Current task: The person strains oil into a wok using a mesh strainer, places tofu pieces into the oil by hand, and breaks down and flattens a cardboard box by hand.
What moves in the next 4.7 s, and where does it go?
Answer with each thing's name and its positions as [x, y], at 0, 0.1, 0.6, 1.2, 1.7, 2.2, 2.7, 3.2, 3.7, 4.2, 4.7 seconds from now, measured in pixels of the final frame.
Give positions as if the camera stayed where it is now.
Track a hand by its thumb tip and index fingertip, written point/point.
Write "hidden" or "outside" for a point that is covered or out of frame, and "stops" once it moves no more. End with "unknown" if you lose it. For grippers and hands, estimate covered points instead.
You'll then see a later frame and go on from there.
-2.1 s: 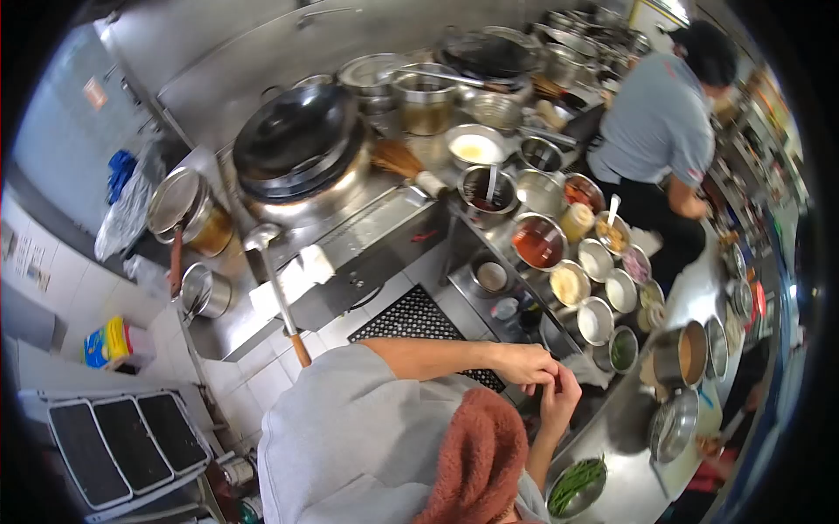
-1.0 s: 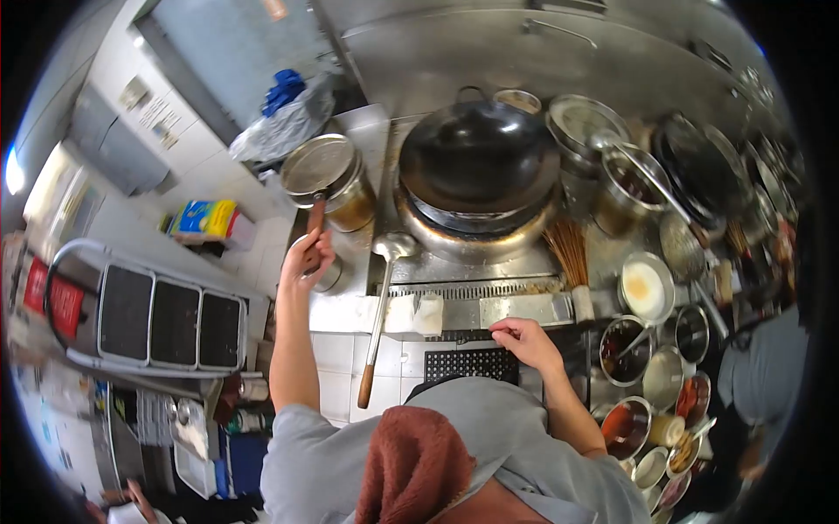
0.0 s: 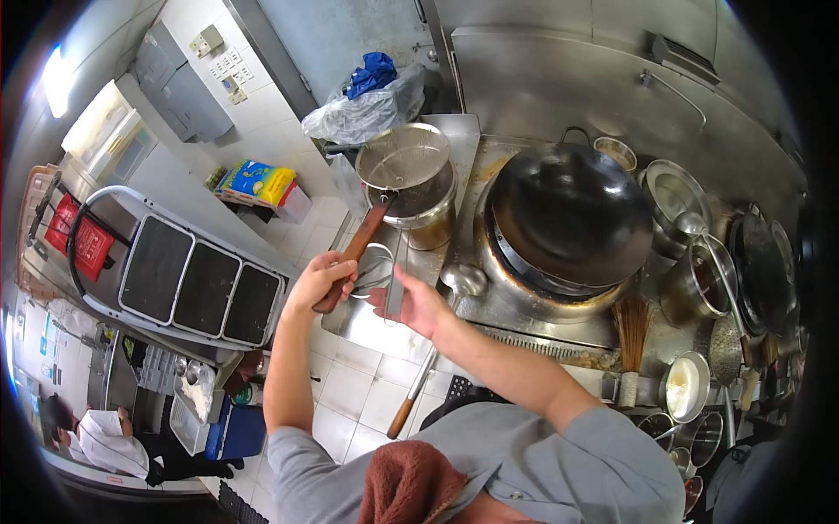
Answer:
mesh strainer with wooden handle: [401, 160] [393, 133] [393, 161] [411, 167] [469, 100] [513, 106] [597, 209] [568, 214] [570, 208] [604, 159] [592, 197]
mesh strainer with metal handle: [414, 187] [415, 183] [511, 101] [508, 123] [572, 76] [665, 170] [630, 169] [589, 212] [569, 205] [605, 156] [598, 199]
steel oil pot: [423, 212] [423, 212] [423, 212] [423, 212] [423, 212] [423, 212] [423, 212] [423, 212] [423, 212] [423, 212] [415, 195]
white cloth: [484, 362] [484, 362] [484, 362] [484, 362] [484, 362] hidden hidden hidden [489, 356] [407, 279] [379, 217]
left hand: [353, 263]/[352, 263] [348, 258]/[348, 254] [369, 287]/[370, 271] [382, 276]/[393, 274] [443, 181]/[444, 171] [470, 147]/[473, 146] [568, 288]/[568, 288] [560, 354]/[567, 336] [495, 365]/[479, 349] [393, 272]/[416, 259] [389, 209]/[388, 213]
right hand: [396, 273]/[388, 282] [398, 267]/[391, 273] [544, 173]/[542, 173] [557, 141]/[553, 141] [655, 174]/[649, 159] [668, 318]/[667, 306] [647, 300]/[643, 290] [639, 307]/[631, 297] [626, 295]/[602, 304] [631, 307]/[617, 286] [601, 333]/[601, 319]

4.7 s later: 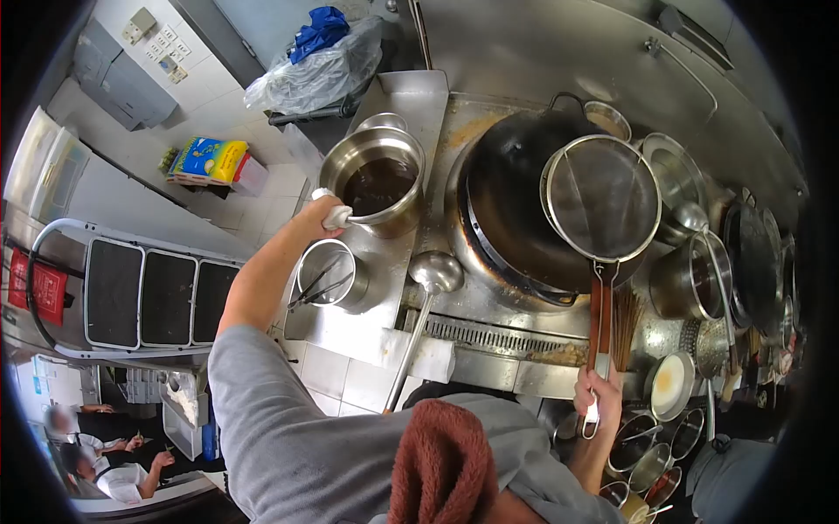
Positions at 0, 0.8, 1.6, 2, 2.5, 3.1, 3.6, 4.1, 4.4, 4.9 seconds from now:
mesh strainer with wooden handle: [599, 203] [575, 219] [599, 228] [598, 228] [599, 237] [598, 238] [590, 238] [622, 206] [568, 165] [357, 167]
mesh strainer with metal handle: [603, 199] [581, 218] [606, 226] [604, 228] [606, 236] [604, 238] [595, 238] [624, 205] [568, 162] [352, 167]
steel oil pot: [375, 181] [429, 158] [488, 152] [501, 151] [524, 163] [522, 167] [491, 156] [386, 161] [380, 185] [381, 187]
white cloth: [333, 212] [361, 128] [471, 93] [509, 101] hidden hidden [521, 104] [332, 184] [347, 212] [453, 365]
left hand: [344, 202]/[343, 205] [371, 123]/[366, 127] [475, 93]/[456, 85] [505, 99]/[493, 84] [544, 117]/[536, 103] [549, 124]/[541, 112] [507, 107]/[496, 91] [338, 177]/[332, 176] [349, 206]/[336, 214] [462, 365]/[450, 344]
right hand: [596, 371]/[595, 349] [609, 376]/[601, 344] [643, 380]/[629, 348] [642, 375]/[628, 345] [642, 374]/[628, 352] [640, 378]/[626, 351] [634, 383]/[621, 354] [658, 364]/[643, 334] [622, 349]/[595, 305] [414, 308]/[384, 289]

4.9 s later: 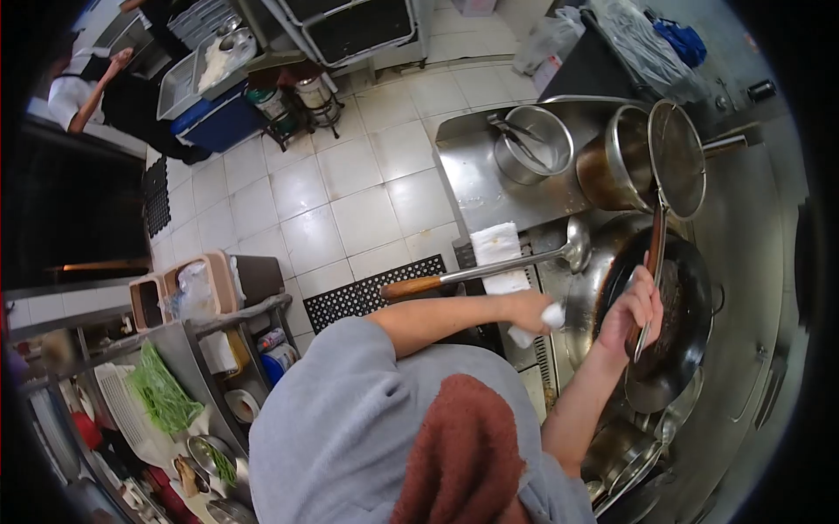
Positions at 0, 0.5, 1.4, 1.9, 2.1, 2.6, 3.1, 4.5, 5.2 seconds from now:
white cloth: [540, 322] [528, 334] [507, 327] [511, 320] [512, 327] [518, 324] stops
left hand: [547, 331]/[550, 305] [525, 341]/[531, 315] [521, 337]/[529, 325] [523, 325]/[531, 305] [522, 330]/[533, 300] [582, 262]/[606, 242] [573, 233]/[608, 202] [286, 305]/[285, 301] [286, 255]/[289, 255]
right hand: [657, 293]/[650, 253] [633, 258]/[616, 242] [568, 334]/[534, 305] [552, 352]/[538, 327] [558, 365]/[547, 341] [536, 407]/[531, 391] [550, 415]/[548, 401] [449, 387]/[449, 391] [345, 310]/[339, 297]

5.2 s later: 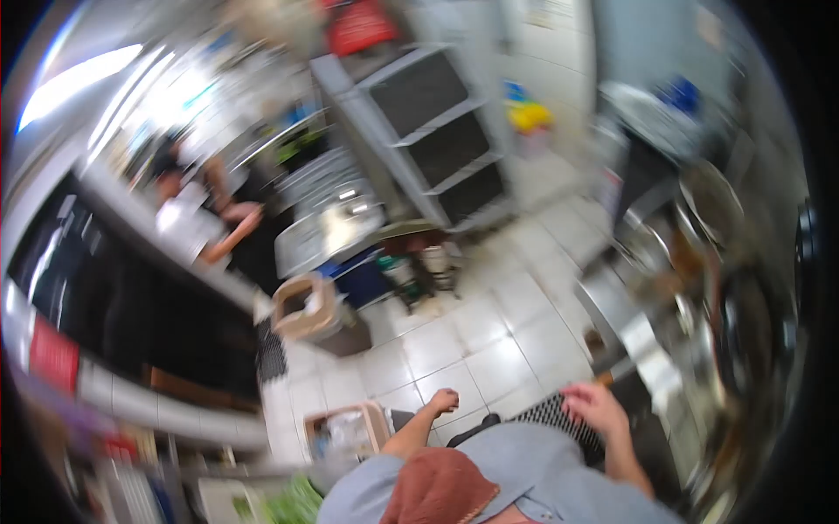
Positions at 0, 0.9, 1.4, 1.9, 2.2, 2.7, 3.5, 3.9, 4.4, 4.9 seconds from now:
small steel bowl: hidden hidden outside outside outside outside outside [704, 445] [715, 403] [702, 396]
white tofu piece: hidden hidden hidden hidden hidden hidden outside [720, 448] hidden [792, 336]
left hand: [457, 397]/[458, 398] [755, 400]/[755, 393] unknown
right hand: [570, 401]/[560, 395] [676, 522]/[680, 513] unknown

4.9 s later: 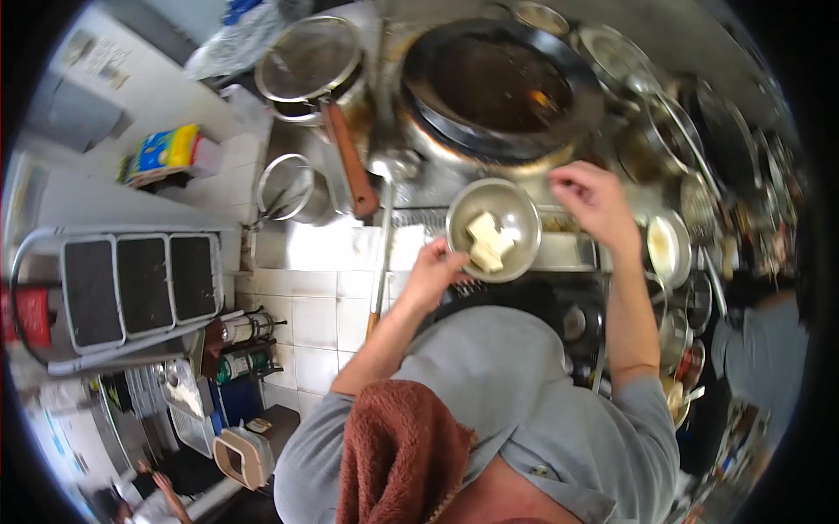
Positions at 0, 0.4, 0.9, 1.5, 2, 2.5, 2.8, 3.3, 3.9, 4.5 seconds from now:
small steel bowl: [493, 231] [524, 225] [496, 216] [509, 214] [506, 220] [500, 212] [499, 210] [486, 229] [531, 229] [567, 251]
white tofu piece: [502, 242] [521, 238] [568, 119] [530, 99] [530, 99] hidden hidden hidden hidden hidden
white tofu piece: [482, 227] [482, 227] [482, 227] [487, 209] [559, 122] [534, 111] [534, 111] hidden hidden hidden
white tofu piece: [486, 258] [486, 258] [486, 258] [486, 258] [486, 258] [498, 236] [516, 213] [498, 128] [514, 97] hidden
white tofu piece: hidden hidden [493, 227] [493, 227] [493, 227] [493, 227] [493, 227] [493, 227] [542, 224] hidden
left hand: [467, 255]/[470, 247] [489, 247]/[494, 240] [469, 246]/[474, 235] [484, 244]/[478, 247] [481, 248]/[481, 246] [477, 244]/[481, 234] [477, 241]/[479, 235] [466, 259]/[466, 257] [502, 256]/[507, 247] [538, 264]/[541, 250]
right hand: [560, 189]/[554, 174] [535, 248]/[527, 223] [573, 129]/[574, 117] [484, 220]/[490, 197] [560, 125]/[565, 115] [508, 238]/[498, 218] [520, 222]/[518, 201] [506, 120]/[509, 115] [550, 225]/[544, 208] [622, 222]/[628, 212]

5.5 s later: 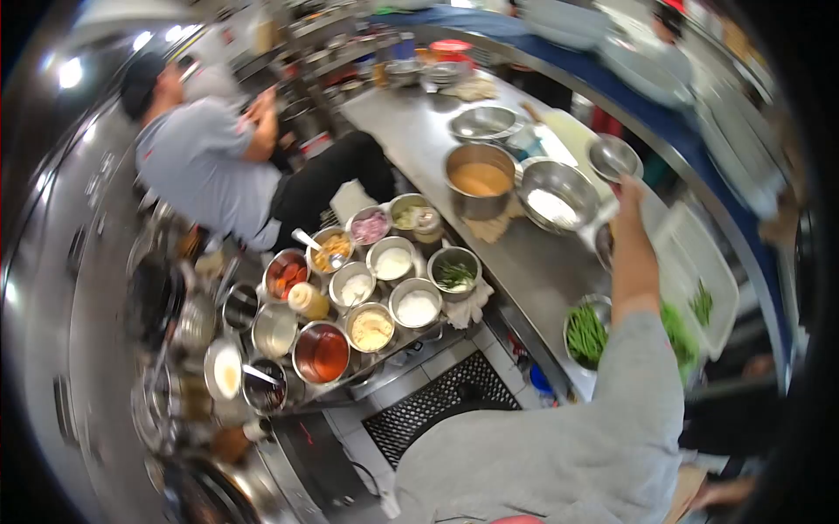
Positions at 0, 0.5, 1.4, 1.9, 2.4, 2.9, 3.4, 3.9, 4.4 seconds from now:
small steel bowl: [613, 159] hidden hidden [654, 342] hidden hidden hidden hidden hidden
left hand: outside [220, 521]/outside outside outside unknown
right hand: [620, 167]/[617, 168] [540, 141]/[540, 139] [336, 440]/[336, 439] [353, 500]/[354, 498] outside unknown

